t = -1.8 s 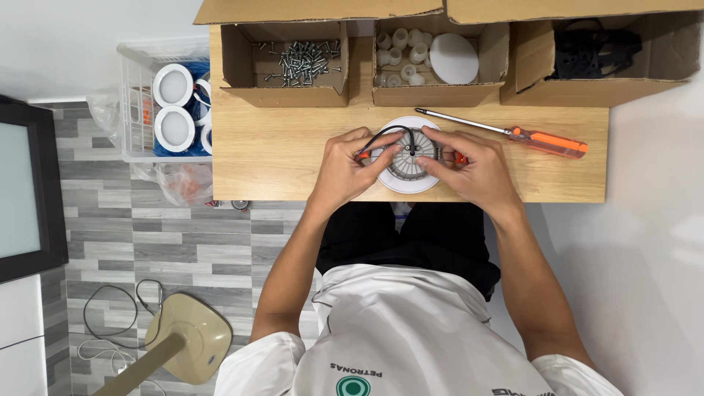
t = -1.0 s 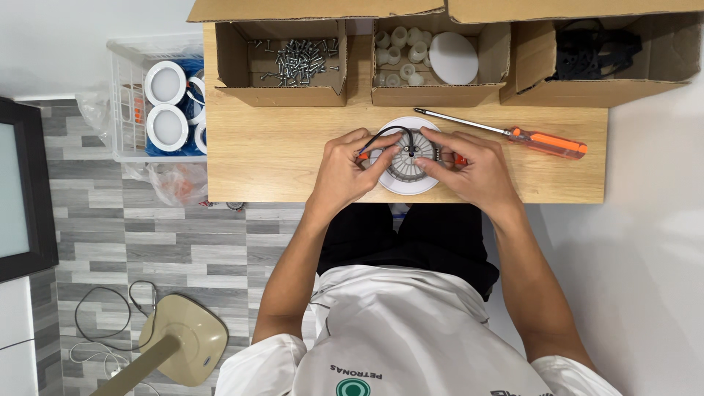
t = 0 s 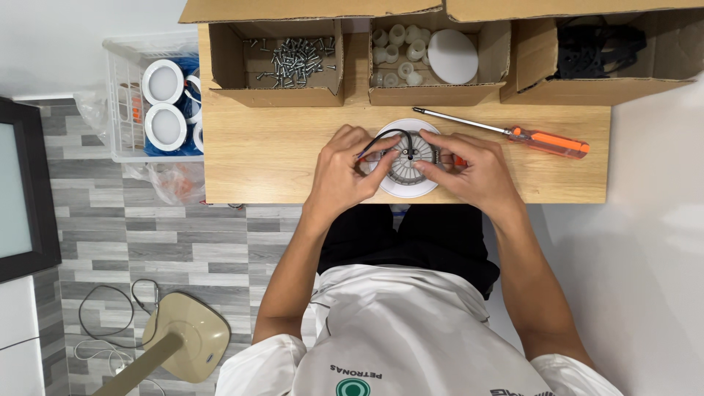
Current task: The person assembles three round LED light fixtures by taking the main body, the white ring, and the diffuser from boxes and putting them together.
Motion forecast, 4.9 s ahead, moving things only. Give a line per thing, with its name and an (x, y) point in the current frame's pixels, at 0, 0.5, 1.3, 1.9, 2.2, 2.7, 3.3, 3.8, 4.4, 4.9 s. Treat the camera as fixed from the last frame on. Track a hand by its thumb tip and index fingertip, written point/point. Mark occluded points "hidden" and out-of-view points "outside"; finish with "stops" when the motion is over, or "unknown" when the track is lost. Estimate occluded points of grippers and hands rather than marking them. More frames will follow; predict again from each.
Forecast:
white round LED downlight with orange clips: (408, 157) (409, 158) (419, 160) (419, 183) (433, 210) (433, 213) (434, 216) (429, 210) (421, 210) (424, 196)
left hand: (397, 153)/(399, 140) (396, 174)/(392, 137) (432, 180)/(424, 127) (439, 201)/(424, 151) (447, 241)/(436, 174) (438, 252)/(431, 179) (442, 246)/(430, 195) (426, 229)/(424, 185) (431, 233)/(408, 184) (395, 216)/(402, 168)
right hand: (419, 164)/(421, 135) (416, 165)/(421, 136) (417, 166)/(424, 135) (432, 211)/(447, 131) (440, 262)/(440, 143) (448, 261)/(433, 147) (470, 231)/(427, 146) (450, 256)/(448, 162) (434, 239)/(431, 150) (384, 246)/(433, 160)

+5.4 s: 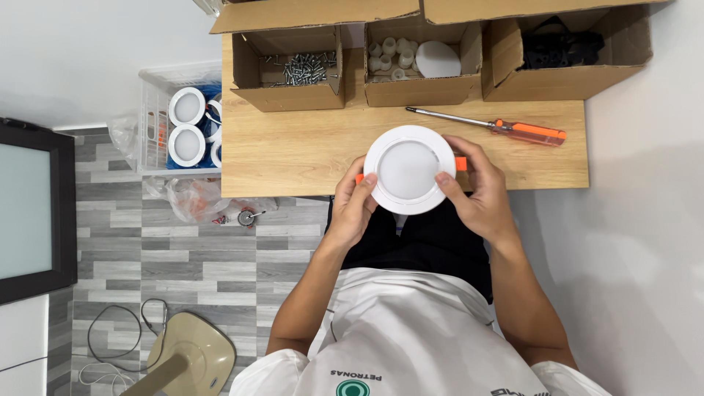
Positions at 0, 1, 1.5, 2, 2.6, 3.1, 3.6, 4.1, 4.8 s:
white round LED downlight with orange clips: (409, 169) (403, 188) (393, 191) (255, 156) (163, 129) (182, 147) stops
grey LED body with black wire and orange clips: hidden hidden hidden hidden hidden hidden outside outside (301, 46)
left hand: (372, 176)/(382, 155) (374, 195)/(384, 185) (361, 199)/(364, 175) (217, 170)/(213, 153) (165, 138)/(158, 136) (182, 152)/(181, 149) (97, 56)/(68, 48) outside unknown
right hand: (438, 177)/(449, 135) (425, 197)/(431, 182) (419, 200)/(424, 171) (398, 180)/(389, 156) (380, 177)/(378, 167) (378, 180)/(376, 170) (377, 183)/(377, 171) (386, 179)/(386, 169) (394, 176)/(394, 167)

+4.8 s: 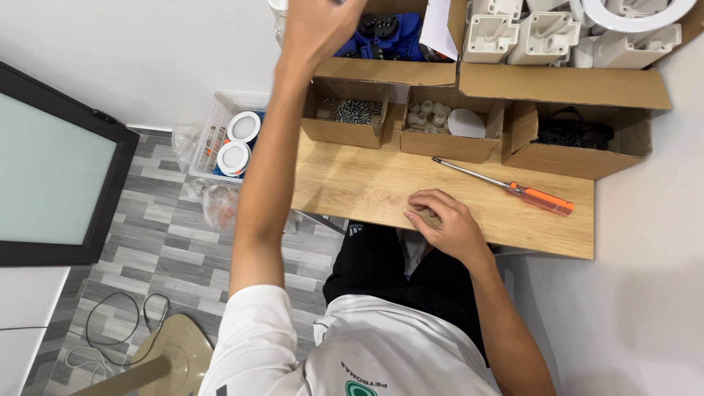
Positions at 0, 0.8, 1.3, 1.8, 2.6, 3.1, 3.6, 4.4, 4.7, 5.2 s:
grey LED body with black wire and orange clips: (351, 97) (335, 190) (333, 184) stops
white plastic ring: (636, 7) (636, 7) (598, 8) (649, 19) (417, 208) stops
white diffuser disc: (466, 125) (466, 125) (466, 125) (466, 125) (466, 125) (466, 125) (460, 123) (449, 118) (449, 116) (448, 184)
right hand: (409, 214)/(410, 206) (488, 152)/(491, 130) (593, 24)/(606, 12) (636, 31)/(647, 13) (434, 215)/(447, 189) (429, 135)/(435, 125) (411, 120)/(467, 157) (459, 116)/(460, 112) (457, 113)/(463, 108) (457, 187)/(474, 163)

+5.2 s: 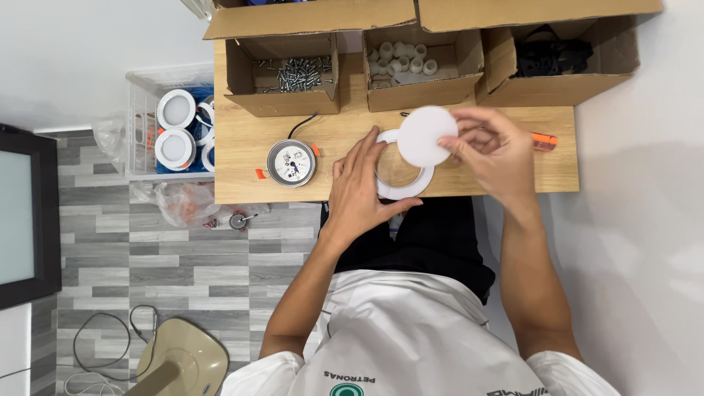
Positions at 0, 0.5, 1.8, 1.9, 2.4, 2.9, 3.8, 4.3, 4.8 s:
grey LED body with black wire and orange clips: (292, 163) (292, 163) (292, 163) (292, 163) (292, 163) (292, 163) (308, 178) (376, 206) (395, 190)
white diffuser disc: (427, 136) (404, 167) (401, 163) (400, 163) (400, 165) (398, 162) (390, 157) (389, 151) (389, 151)
left hand: (420, 204)/(384, 144) (418, 193)/(397, 142) (411, 194)/(394, 143) (412, 190)/(397, 148) (405, 180)/(403, 166) (402, 177)/(400, 171) (322, 201)/(294, 180) (374, 228)/(373, 188) (389, 189)/(384, 168)
right hand: (440, 140)/(455, 107) (416, 169)/(423, 144) (437, 150)/(442, 139) (437, 150)/(442, 139) (434, 152)/(439, 142) (408, 186)/(411, 163) (406, 187)/(409, 153) (410, 240)/(416, 190) (411, 208)/(428, 184)

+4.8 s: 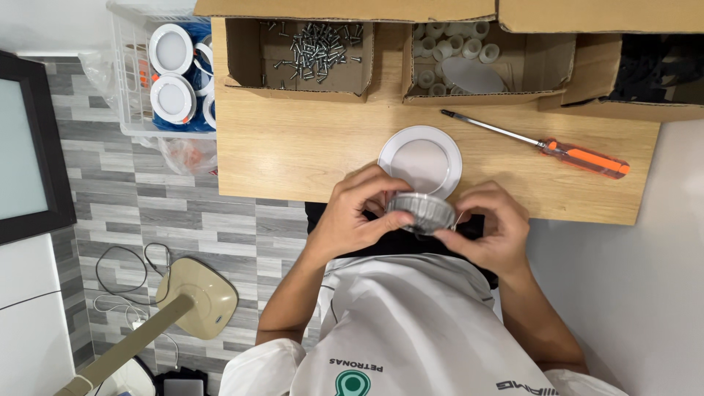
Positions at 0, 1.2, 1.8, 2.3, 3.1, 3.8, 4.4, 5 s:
grey LED body with black wire and orange clips: (420, 212) (421, 166) (420, 167) (420, 165) (422, 167) (431, 165) (425, 167) (431, 240)
white plastic ring: (420, 164) (420, 164) (420, 164) (420, 164) (420, 164) (430, 163) (431, 166) (450, 237)
left hand: (414, 217)/(411, 187) (411, 165)/(416, 141) (410, 164)/(416, 139) (410, 163)/(416, 140) (408, 178)/(431, 152) (439, 192)/(444, 140) (442, 193)/(444, 146) (452, 280)/(456, 213)
right hand: (435, 229)/(459, 202) (431, 166)/(438, 144) (432, 166)/(437, 144) (431, 166)/(437, 144) (430, 168)/(435, 149) (426, 169)/(452, 142) (466, 183)/(480, 162) (422, 295)/(469, 187)

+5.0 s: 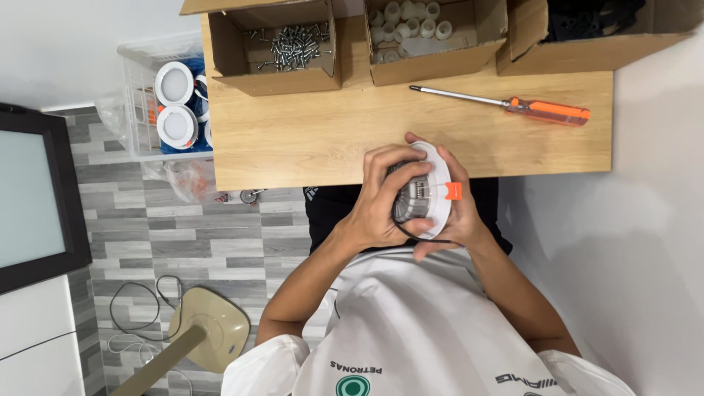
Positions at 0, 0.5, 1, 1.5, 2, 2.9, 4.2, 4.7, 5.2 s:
grey LED body with black wire and orange clips: (411, 195) (416, 228) (433, 249) (435, 258) (426, 231) (429, 193) (403, 187) (287, 173) (123, 104)
white plastic ring: (430, 191) (434, 225) (450, 245) (454, 254) (444, 227) (429, 192) (404, 201) (287, 170) (122, 102)
white diffuser disc: hidden hidden hidden hidden hidden (429, 192) hidden (287, 172) (121, 102)
left hand: (435, 227)/(430, 164) (427, 267)/(432, 201) (437, 284)/(440, 226) (442, 287)/(447, 233) (441, 270)/(440, 208) (390, 193)/(401, 166) (379, 210)/(383, 190) (258, 163)/(249, 149) (115, 124)/(119, 126)
right hand: (412, 255)/(440, 142) (416, 290)/(441, 176) (450, 290)/(459, 198) (463, 280)/(460, 192) (452, 248)/(445, 174) (436, 207)/(459, 142) (432, 204)/(429, 170) (410, 190)/(405, 165) (417, 168)/(418, 158)

